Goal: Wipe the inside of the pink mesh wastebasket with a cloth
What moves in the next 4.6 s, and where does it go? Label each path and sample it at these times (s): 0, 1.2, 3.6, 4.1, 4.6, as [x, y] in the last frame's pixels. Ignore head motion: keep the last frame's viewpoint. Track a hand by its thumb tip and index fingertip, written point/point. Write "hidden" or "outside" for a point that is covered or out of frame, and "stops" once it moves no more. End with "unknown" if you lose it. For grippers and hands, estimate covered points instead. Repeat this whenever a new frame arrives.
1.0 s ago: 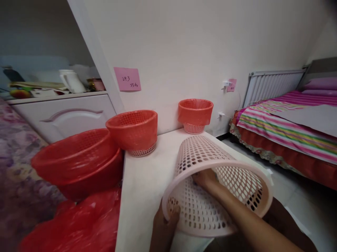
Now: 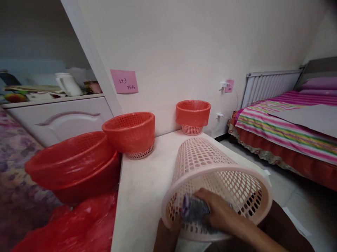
gray-blue cloth: [198, 210] [199, 232] [201, 203] [202, 178] hidden
left hand: [180, 210]/[177, 200] [180, 212]/[180, 209] unknown
right hand: [208, 216]/[191, 199] [215, 242]/[194, 224] [209, 215]/[195, 197] [198, 180]/[189, 168] [190, 171]/[185, 164]

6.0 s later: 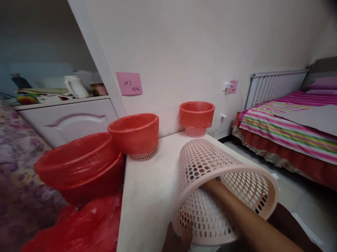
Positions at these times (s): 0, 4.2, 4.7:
pink mesh wastebasket: [219, 188] [226, 187] [230, 190]
gray-blue cloth: hidden [211, 237] [208, 225]
right hand: [193, 175]/[193, 170] outside/[205, 236] unknown

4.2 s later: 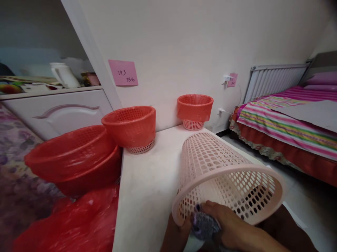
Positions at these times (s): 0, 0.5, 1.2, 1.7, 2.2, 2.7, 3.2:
pink mesh wastebasket: [221, 178] [225, 181] [222, 179] [228, 182] [226, 181] [223, 184] [226, 180]
gray-blue cloth: [205, 225] [203, 214] [200, 203] [201, 194] [203, 186] [203, 201] hidden
left hand: [191, 210]/[187, 196] [190, 213]/[186, 196] [190, 214]/[187, 199] [192, 212]/[189, 199] [194, 216]/[191, 200] [182, 206]/[183, 202] [195, 212]/[192, 205]

